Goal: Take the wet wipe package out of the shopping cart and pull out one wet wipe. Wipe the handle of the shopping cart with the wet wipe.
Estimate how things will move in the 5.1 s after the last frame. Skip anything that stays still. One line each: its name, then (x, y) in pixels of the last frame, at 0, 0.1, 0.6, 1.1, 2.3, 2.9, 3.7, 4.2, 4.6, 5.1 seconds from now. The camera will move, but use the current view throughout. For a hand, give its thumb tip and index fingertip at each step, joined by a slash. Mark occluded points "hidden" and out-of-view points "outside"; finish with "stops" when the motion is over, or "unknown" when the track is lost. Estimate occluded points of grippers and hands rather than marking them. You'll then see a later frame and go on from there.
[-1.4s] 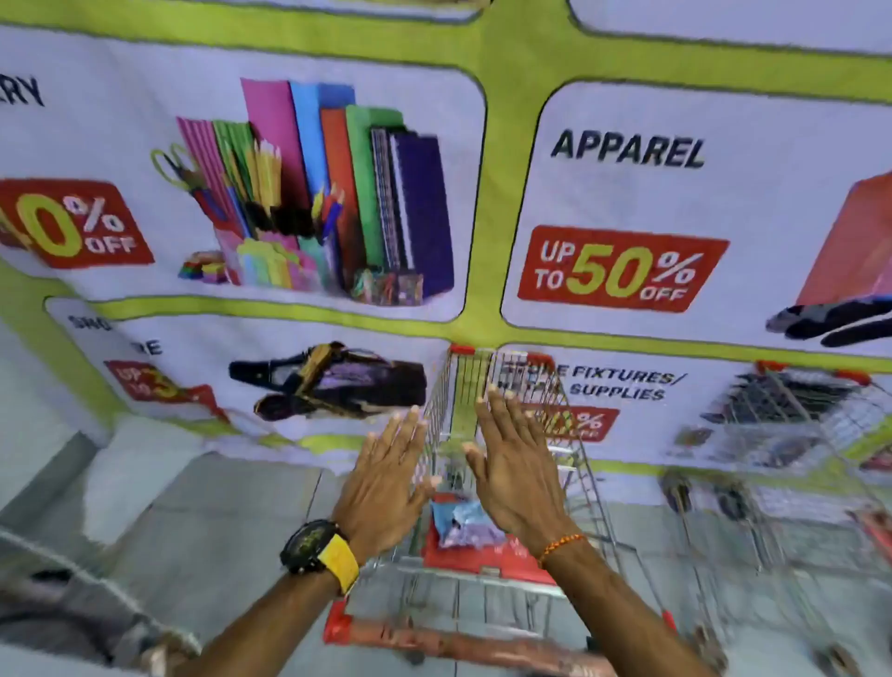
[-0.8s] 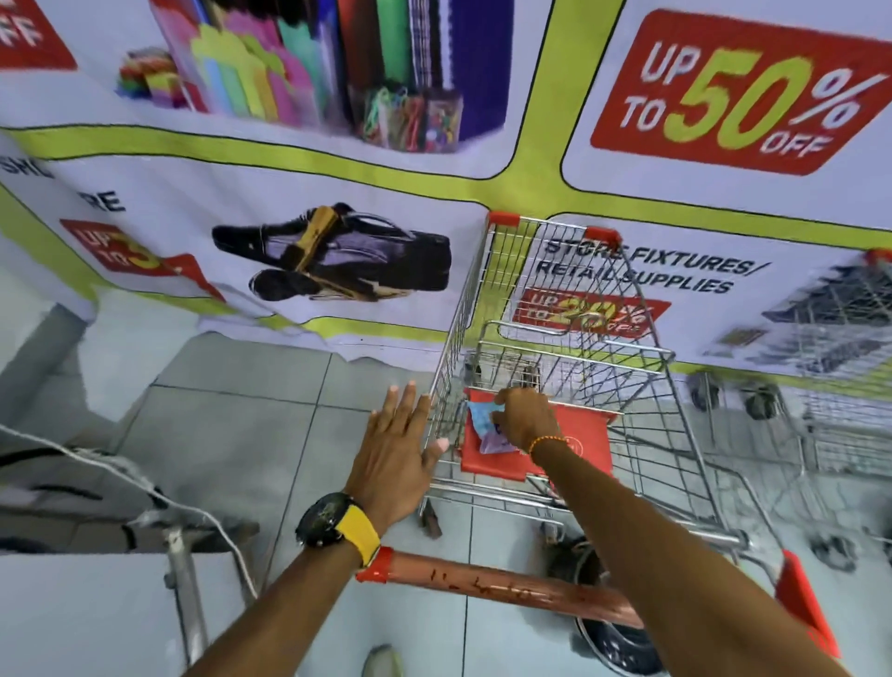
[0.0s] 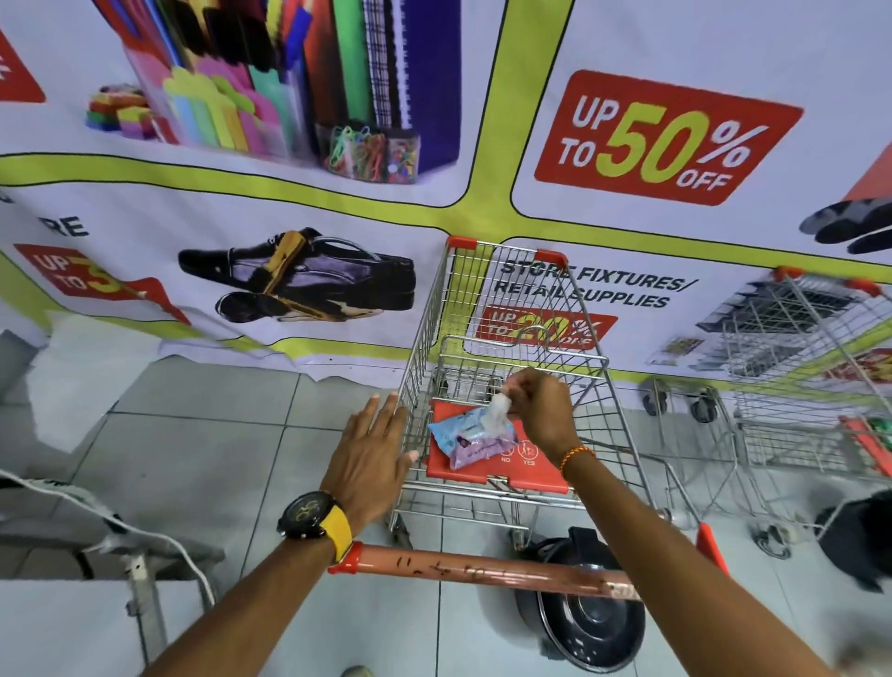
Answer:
white wet wipe: (498, 410) (488, 418) (496, 463) (478, 465) (446, 493) (450, 575) (458, 568) (621, 590) (713, 599) (490, 577)
left hand: (414, 447)/(403, 401) (426, 458)/(422, 403) (436, 425)/(445, 439) (459, 440)/(455, 451) (369, 484)/(372, 477) (397, 596)/(401, 577) (359, 469)/(374, 444) (356, 481)/(368, 448) (386, 487)/(389, 469) (386, 489)/(392, 481)
right hand: (515, 388)/(508, 393) (510, 393)/(504, 388) (501, 418)/(503, 439) (507, 423)/(516, 455) (534, 499)/(512, 503) (517, 571)/(516, 540) (396, 568)/(399, 544) (561, 584)/(557, 557) (656, 590)/(645, 562) (420, 575)/(417, 547)

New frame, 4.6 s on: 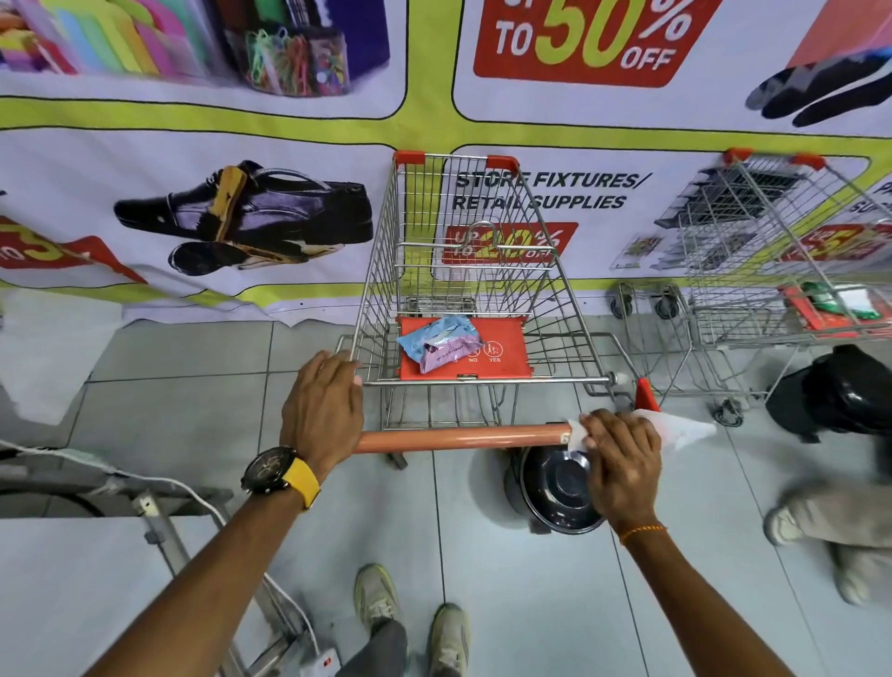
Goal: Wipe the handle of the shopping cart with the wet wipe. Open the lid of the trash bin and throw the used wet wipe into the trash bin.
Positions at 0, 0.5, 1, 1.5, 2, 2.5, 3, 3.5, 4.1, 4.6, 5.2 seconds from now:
white wet wipe: (641, 431) (451, 441) (531, 437) (637, 437) (457, 443) (634, 437) (712, 457) (765, 535) (739, 519) (682, 486) (663, 483)
left hand: (350, 382)/(352, 369) (349, 383)/(357, 379) (348, 383)/(354, 380) (351, 384)/(359, 385) (352, 392)/(360, 384) (344, 407)/(359, 386) (412, 398)/(432, 367) (665, 413)/(661, 382) (703, 421)/(669, 403) (689, 420)/(663, 397) (692, 413)/(672, 379)
right hand: (596, 434)/(587, 414) (389, 448)/(384, 427) (479, 442)/(474, 423) (596, 435)/(584, 420) (403, 451)/(397, 430) (605, 442)/(591, 424) (696, 459)/(702, 458) (764, 544)/(751, 538) (729, 516)/(729, 526) (706, 502)/(688, 490) (729, 453)/(714, 438)

